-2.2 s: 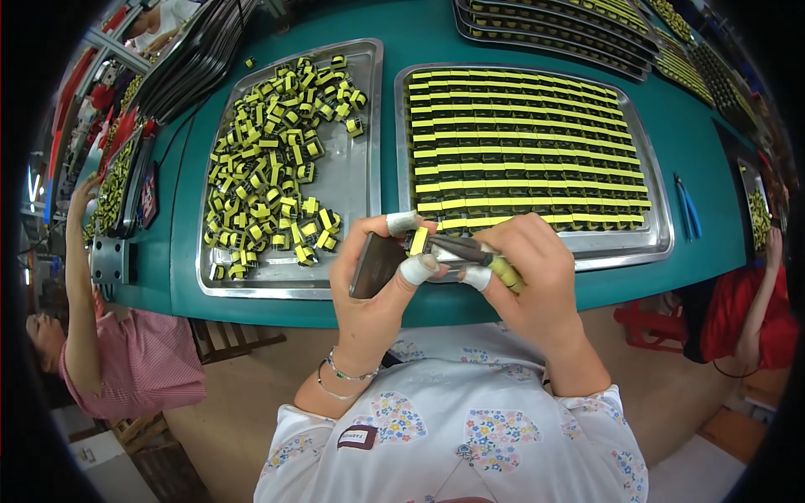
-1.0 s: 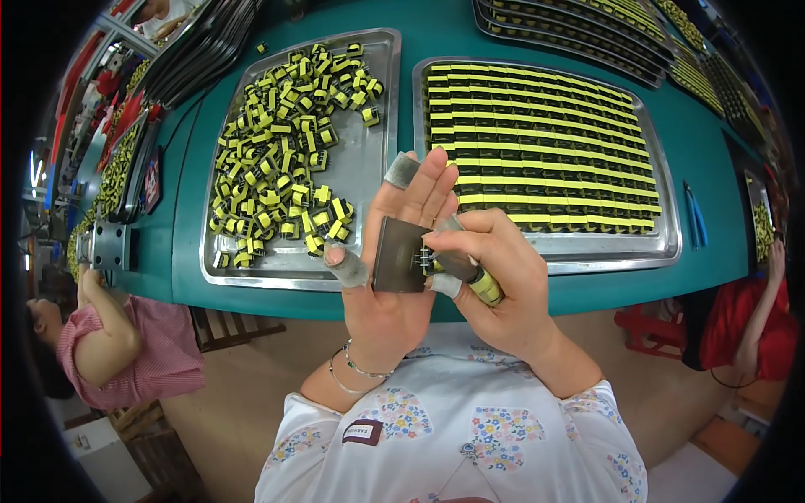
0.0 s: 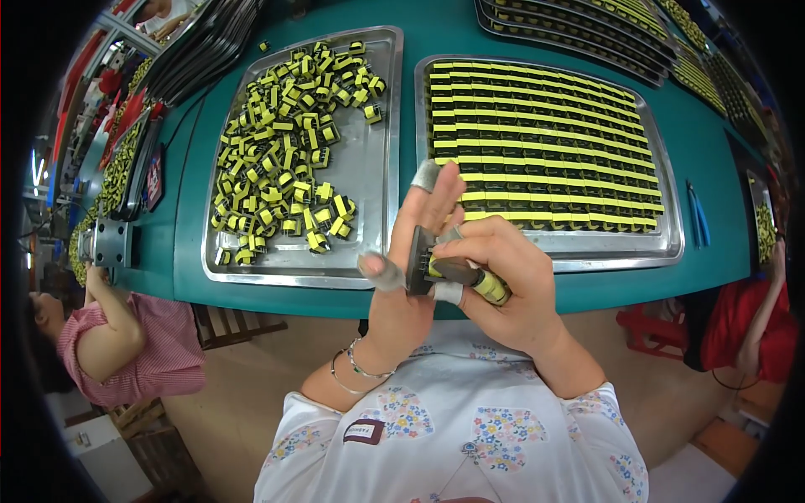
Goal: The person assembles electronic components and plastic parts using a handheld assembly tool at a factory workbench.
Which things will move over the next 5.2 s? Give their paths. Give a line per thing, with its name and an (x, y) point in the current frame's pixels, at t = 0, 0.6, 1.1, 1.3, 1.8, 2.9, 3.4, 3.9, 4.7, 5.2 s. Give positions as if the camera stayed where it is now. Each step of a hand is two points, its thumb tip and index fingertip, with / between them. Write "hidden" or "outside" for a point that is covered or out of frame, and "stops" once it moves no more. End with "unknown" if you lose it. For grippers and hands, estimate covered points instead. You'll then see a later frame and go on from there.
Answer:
pliers with yellow-green handles: (475, 277) (517, 318) (683, 240) (670, 234) (675, 236) (497, 252) (491, 256) (491, 259) (484, 250) (469, 240)
dark square metal plate: (420, 262) (425, 241) (324, 256) (332, 241) (324, 231) (380, 255) (386, 261) (382, 269) (376, 265) (369, 257)
small yellow and black transformer: (435, 264) (493, 293) (672, 226) (659, 226) stops
small yellow and black transformer: (340, 228) (340, 228) (348, 219) (351, 216) (357, 210) (423, 236) (421, 237) (423, 240) (410, 231) (394, 221)
left hand: (347, 274)/(424, 164) (424, 241)/(429, 200) (323, 239)/(348, 211) (327, 228)/(350, 196) (328, 228)/(341, 195) (444, 259)/(413, 208) (446, 260)/(421, 211) (431, 256)/(421, 213) (423, 250)/(414, 210) (412, 246)/(403, 205)
right hand: (465, 288)/(439, 252) (497, 291)/(496, 273) (677, 249)/(686, 220) (669, 246)/(674, 218) (671, 243)/(677, 216) (481, 272)/(497, 238) (484, 268)/(493, 241) (491, 267)/(492, 241) (486, 262)/(486, 235) (469, 254)/(472, 227)

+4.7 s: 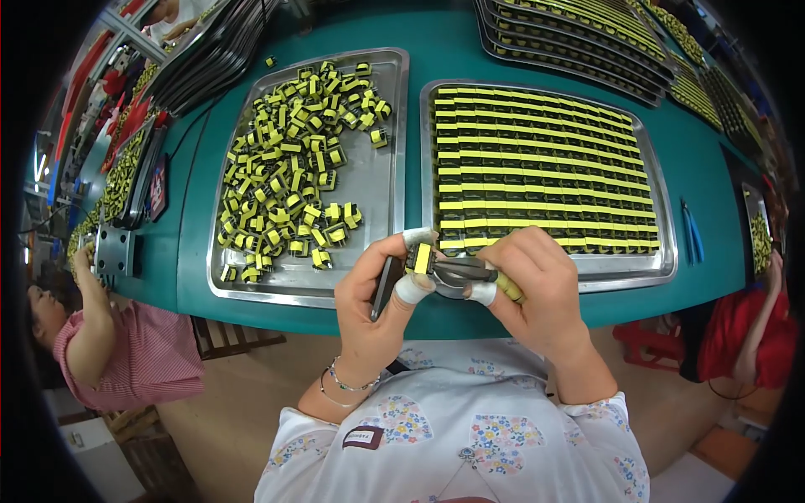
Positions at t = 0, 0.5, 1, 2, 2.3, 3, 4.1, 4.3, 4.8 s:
pliers with yellow-green handles: (485, 274) (471, 264) (488, 249) (470, 276) (459, 294) (454, 282) (439, 332) (452, 347) (460, 277)
dark square metal plate: (385, 288) (378, 281) (371, 269) (378, 267) (380, 270) (390, 273) (414, 262) (372, 273) (298, 291)
small yellow and black transformer: (420, 259) (411, 253) (417, 250) (416, 267) (417, 271) (415, 276) (428, 312) (428, 316) hidden
left hand: (430, 275)/(421, 236) (419, 271)/(411, 231) (403, 251)/(415, 214) (286, 253)/(379, 171) (283, 261)/(386, 171) (313, 276)/(398, 176) (395, 275)/(435, 219) (398, 266)/(430, 230) (299, 276)/(312, 248)
right hand: (487, 285)/(488, 260) (472, 277)/(475, 252) (452, 272)/(456, 240) (427, 287)/(421, 251) (437, 289)/(422, 258) (440, 292)/(421, 260) (445, 308)/(416, 293) (450, 319)/(428, 303) (473, 279)/(463, 263)

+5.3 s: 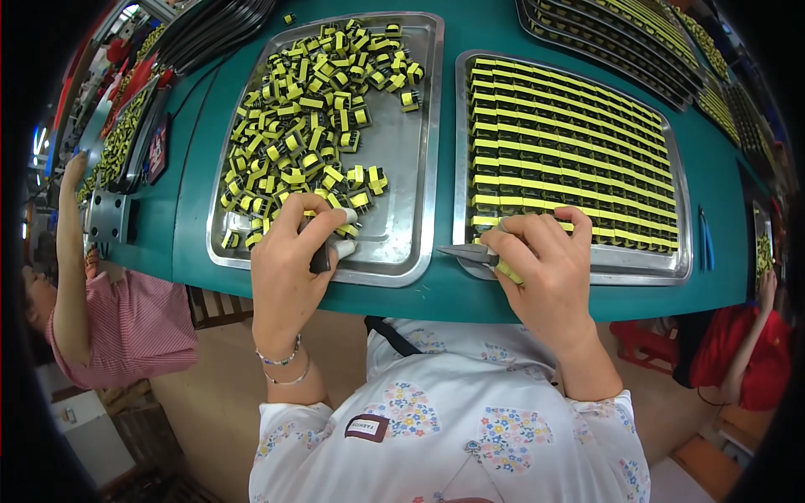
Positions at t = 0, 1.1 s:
dark square metal plate: (320, 259) (378, 241)
small yellow and black transformer: (346, 230) (433, 229)
left hand: (329, 246)/(340, 217) (423, 236)/(431, 192)

